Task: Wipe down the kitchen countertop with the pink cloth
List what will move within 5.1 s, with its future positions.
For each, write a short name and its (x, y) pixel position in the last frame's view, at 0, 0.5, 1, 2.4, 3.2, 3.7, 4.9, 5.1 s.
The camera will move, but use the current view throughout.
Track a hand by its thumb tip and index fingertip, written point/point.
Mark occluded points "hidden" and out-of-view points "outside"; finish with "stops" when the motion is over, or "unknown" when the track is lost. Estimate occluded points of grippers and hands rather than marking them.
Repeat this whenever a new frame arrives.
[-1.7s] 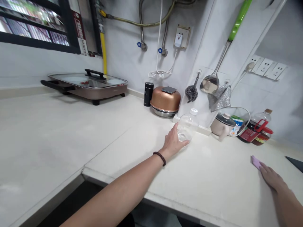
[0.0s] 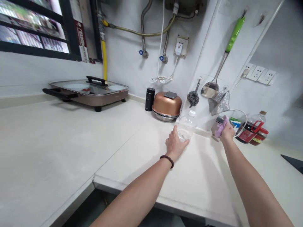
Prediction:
pink cloth: hidden (204, 127) (193, 123) (192, 125) (188, 141) hidden (250, 172) (247, 171)
clear plastic bottle: (187, 127) (188, 127) (184, 126) (179, 124) (180, 122) (181, 123) stops
left hand: (187, 140)/(177, 125) (188, 142)/(178, 126) (185, 140)/(174, 126) (180, 137)/(169, 125) (181, 136)/(170, 124) (181, 136)/(171, 124) (184, 136)/(173, 124) (184, 136)/(174, 124)

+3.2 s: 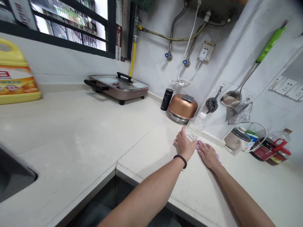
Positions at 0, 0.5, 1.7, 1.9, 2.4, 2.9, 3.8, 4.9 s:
pink cloth: (199, 146) hidden (265, 194) (261, 192) (193, 164) (241, 178) (261, 193) (285, 183)

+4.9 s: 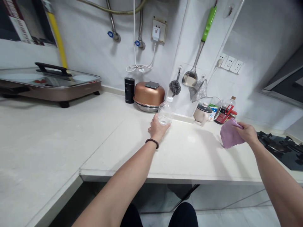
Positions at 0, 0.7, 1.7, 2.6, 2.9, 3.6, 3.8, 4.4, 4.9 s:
pink cloth: (231, 134) (216, 152) (225, 147) (221, 145) (219, 146) (219, 145) (218, 144) (217, 147) (214, 140)
right hand: (232, 128)/(232, 126) (214, 142)/(215, 140) (226, 149)/(225, 145) (221, 146)/(219, 142) (220, 148)/(218, 143) (219, 145)/(218, 141) (219, 145)/(218, 141) (217, 148)/(216, 143) (214, 140)/(213, 137)

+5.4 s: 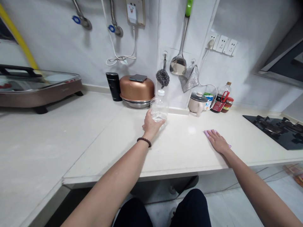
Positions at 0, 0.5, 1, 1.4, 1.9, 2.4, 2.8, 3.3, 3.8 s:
pink cloth: (209, 134) (208, 132) (207, 130) (204, 136) (201, 127) (199, 134) (195, 127) (193, 121) (223, 129)

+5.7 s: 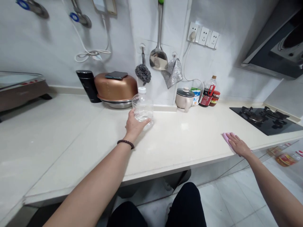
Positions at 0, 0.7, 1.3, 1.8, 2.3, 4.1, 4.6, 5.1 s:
pink cloth: (228, 139) (165, 147) (198, 133) (217, 134) (216, 134) hidden (218, 126) (238, 135)
clear plastic bottle: (143, 107) (143, 107) (143, 107) (143, 108) (143, 108) (149, 109) (162, 114) (173, 119)
left hand: (150, 120)/(136, 109) (151, 120)/(136, 109) (150, 120)/(137, 109) (150, 120)/(136, 109) (152, 120)/(134, 107) (153, 126)/(142, 115) unknown
right hand: (229, 140)/(225, 134) (163, 155)/(161, 145) (198, 134)/(196, 129) (217, 134)/(215, 130) (216, 134)/(215, 130) unknown

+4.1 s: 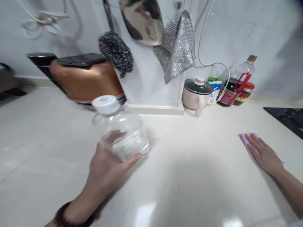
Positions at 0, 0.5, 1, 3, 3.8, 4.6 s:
pink cloth: hidden (249, 142) (283, 161) (244, 125) (223, 117) (242, 114)
clear plastic bottle: (122, 131) (150, 140) (174, 148) (226, 119) stops

